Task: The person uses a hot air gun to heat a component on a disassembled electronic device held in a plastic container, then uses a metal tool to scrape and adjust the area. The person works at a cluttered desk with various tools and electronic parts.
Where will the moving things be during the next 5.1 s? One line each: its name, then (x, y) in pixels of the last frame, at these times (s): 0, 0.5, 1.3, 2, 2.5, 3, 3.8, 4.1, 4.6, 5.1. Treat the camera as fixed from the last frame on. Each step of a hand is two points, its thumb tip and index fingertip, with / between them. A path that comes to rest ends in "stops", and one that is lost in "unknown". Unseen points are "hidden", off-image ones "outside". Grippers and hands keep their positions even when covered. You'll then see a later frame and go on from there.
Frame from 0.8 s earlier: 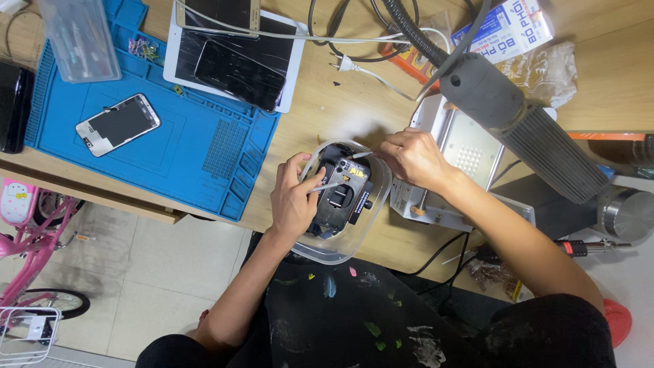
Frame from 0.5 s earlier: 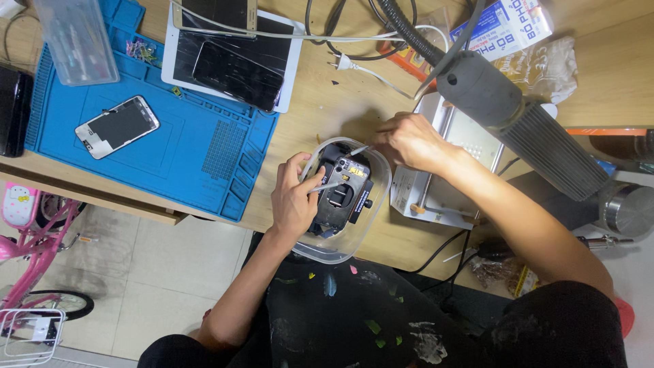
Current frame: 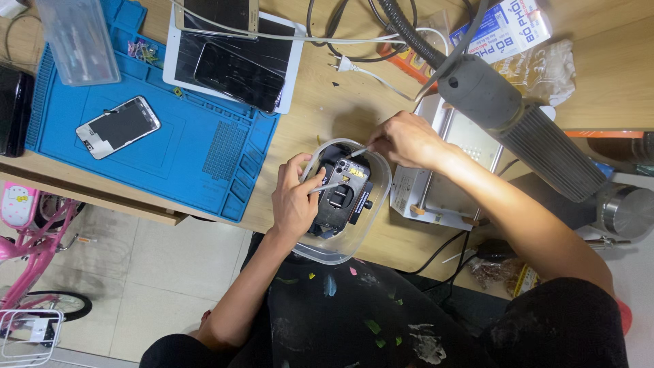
metal scraping knife: (366, 149) (365, 148) (365, 152) (369, 153) (368, 161) (370, 159) (372, 162) (386, 163) (405, 177) (408, 176)
gray-handled craft knife: (323, 188) (323, 187) (323, 190) (324, 188) (321, 187) (323, 184) (292, 163) (333, 172) (336, 169) (311, 169)
left hand: (318, 189)/(326, 173) (318, 190)/(326, 174) (318, 190)/(325, 174) (317, 191)/(327, 174) (319, 190)/(326, 171) (320, 189)/(325, 170) (307, 170)/(298, 167) (337, 172)/(335, 161) (339, 169)/(338, 162) (325, 167)/(318, 163)
right hand: (376, 150)/(370, 147) (377, 150)/(369, 144) (375, 152)/(372, 149) (384, 149)/(377, 149) (376, 162)/(380, 158) (376, 163)/(383, 159) (379, 168)/(384, 164) (390, 171)/(395, 166) (410, 184)/(412, 178) (411, 181)/(414, 175)

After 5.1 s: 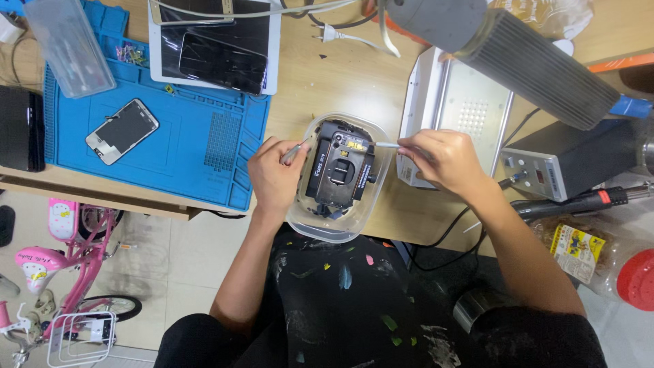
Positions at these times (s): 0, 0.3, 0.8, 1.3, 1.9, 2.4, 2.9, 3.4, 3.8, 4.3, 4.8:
metal scraping knife: (394, 146) (360, 117) (363, 146) (381, 177) (383, 176) (379, 175) stops
gray-handled craft knife: (293, 152) (296, 165) (276, 169) (320, 144) (329, 158) (330, 154) stops
clear plastic container: (338, 180) (336, 177) (320, 184) (310, 186) (310, 179) stops
black repair clamp with phone: (340, 170) (338, 169) (320, 178) stops
left hand: (307, 148)/(300, 145) (309, 166)/(290, 162) (275, 172)/(274, 156) (320, 150)/(316, 142) (329, 161)/(325, 156) (332, 160)/(323, 155) stops
right hand: (399, 151)/(401, 143) (374, 118)/(375, 108) (368, 146)/(374, 145) (386, 182)/(388, 177) (388, 182)/(389, 178) (386, 180)/(386, 177) (383, 178)/(385, 178) stops

